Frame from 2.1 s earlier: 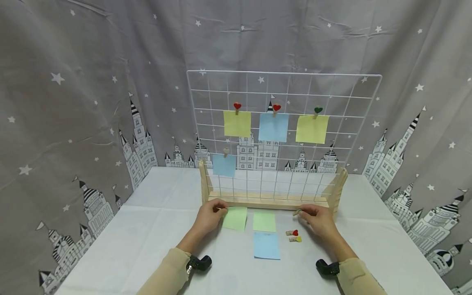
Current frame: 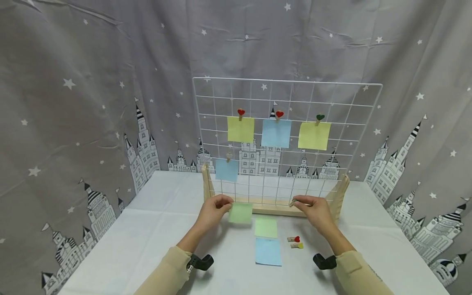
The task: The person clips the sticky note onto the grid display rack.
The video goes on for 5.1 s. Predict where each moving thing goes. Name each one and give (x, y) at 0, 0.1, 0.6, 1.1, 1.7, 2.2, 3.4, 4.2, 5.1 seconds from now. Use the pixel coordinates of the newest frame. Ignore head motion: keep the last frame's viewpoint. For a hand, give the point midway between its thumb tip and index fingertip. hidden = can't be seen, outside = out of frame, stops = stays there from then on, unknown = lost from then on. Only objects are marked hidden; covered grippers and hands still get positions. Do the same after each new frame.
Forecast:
light green sticky note: (240, 213) (241, 212) (243, 210) (244, 206) (248, 198) (251, 194) (252, 184) (255, 176) (254, 174)
wooden clip with teal heart: (292, 204) (292, 202) (288, 198) (282, 193) (278, 187) (274, 181) (266, 171) (264, 165) (260, 164)
left hand: (223, 203) (224, 202) (226, 200) (227, 196) (231, 189) (233, 184) (236, 174) (237, 166) (237, 164)
right hand: (285, 200) (284, 199) (280, 194) (275, 190) (271, 184) (267, 178) (260, 166) (257, 161) (253, 159)

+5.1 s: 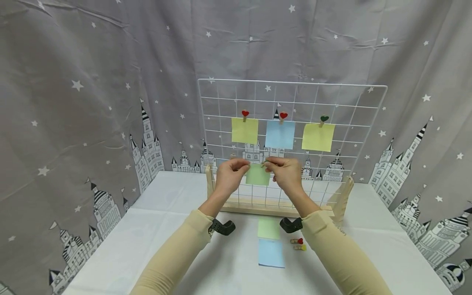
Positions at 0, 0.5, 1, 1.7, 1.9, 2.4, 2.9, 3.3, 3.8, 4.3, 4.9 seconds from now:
left hand: (241, 165) (241, 164) (242, 164) (242, 165) (241, 166) (241, 169) (244, 174) (244, 177) (246, 182) (249, 188) (250, 197)
right hand: (256, 160) (255, 160) (254, 160) (255, 159) (255, 160) (260, 163) (262, 167) (264, 173) (267, 180) (271, 188) (280, 201)

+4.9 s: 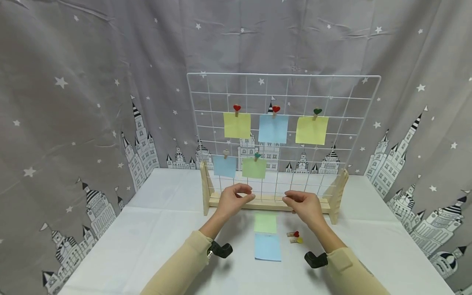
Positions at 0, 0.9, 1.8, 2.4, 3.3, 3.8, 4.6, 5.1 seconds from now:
wooden clip with red heart: (294, 234) (294, 234) (294, 234) (294, 234) (292, 233) (292, 233) (294, 224) (297, 222)
left hand: (244, 192) (245, 202) (246, 208) (247, 212) (249, 214) (248, 214) (246, 212) (245, 208)
right hand: (275, 196) (276, 209) (281, 219) (281, 224) (286, 230) (286, 232) (289, 225) (287, 220)

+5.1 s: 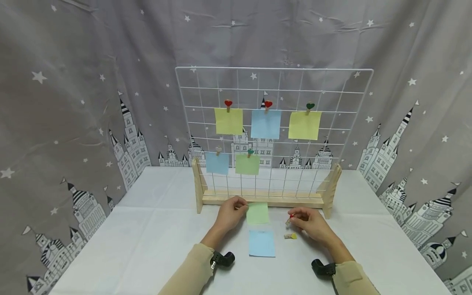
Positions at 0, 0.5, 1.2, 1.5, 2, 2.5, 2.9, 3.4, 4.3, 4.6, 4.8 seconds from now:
light green sticky note: (257, 213) (260, 212) (261, 209) (262, 207) (263, 204) (266, 201) (270, 199) (272, 194) (273, 188) (274, 185) (275, 184)
wooden clip with red heart: (291, 218) (289, 215) (291, 209) (290, 205) (288, 198) (286, 193) (287, 189) (286, 184) (285, 175) (285, 171) (286, 168)
left hand: (239, 206) (241, 203) (243, 199) (245, 197) (246, 194) (249, 191) (252, 188) (254, 184) (255, 178) (255, 176) (256, 174)
right hand: (281, 217) (280, 213) (282, 204) (282, 201) (279, 196) (279, 190) (279, 186) (278, 181) (277, 172) (279, 168) (279, 165)

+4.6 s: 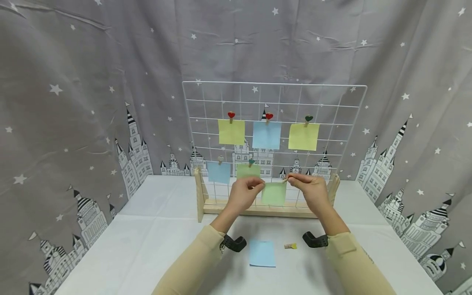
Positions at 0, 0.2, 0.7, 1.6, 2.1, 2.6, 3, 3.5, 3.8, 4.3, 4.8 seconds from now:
light green sticky note: (274, 193) (275, 192) (276, 189) (278, 180) (279, 178) stops
wooden clip with red heart: (285, 179) (286, 176) (287, 172) (285, 166) stops
left hand: (256, 184) (256, 182) (257, 179) (259, 171) (260, 169) (261, 169) (261, 168) (261, 169) (260, 170) (259, 175) (257, 184)
right hand: (279, 176) (279, 173) (281, 169) (281, 163) (278, 163) (276, 163) (275, 163) (277, 163) (281, 164) (285, 169) (283, 175)

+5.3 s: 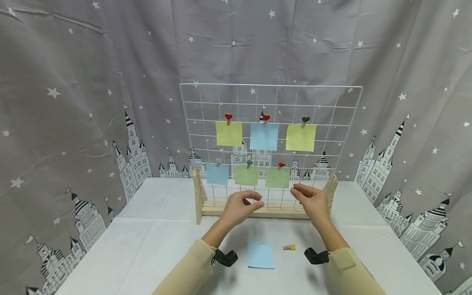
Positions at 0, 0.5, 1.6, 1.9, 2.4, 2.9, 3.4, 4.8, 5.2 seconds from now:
wooden clip with yellow heart: (290, 247) (290, 247) (290, 247) (290, 247) (290, 247) (290, 247) (290, 247) (290, 239) (291, 238)
left hand: (254, 201) (251, 207) (243, 218) (243, 223) (245, 231) (245, 239) (245, 245) (245, 240) (245, 239)
right hand: (283, 187) (283, 197) (285, 213) (284, 216) (284, 222) (283, 228) (282, 235) stops

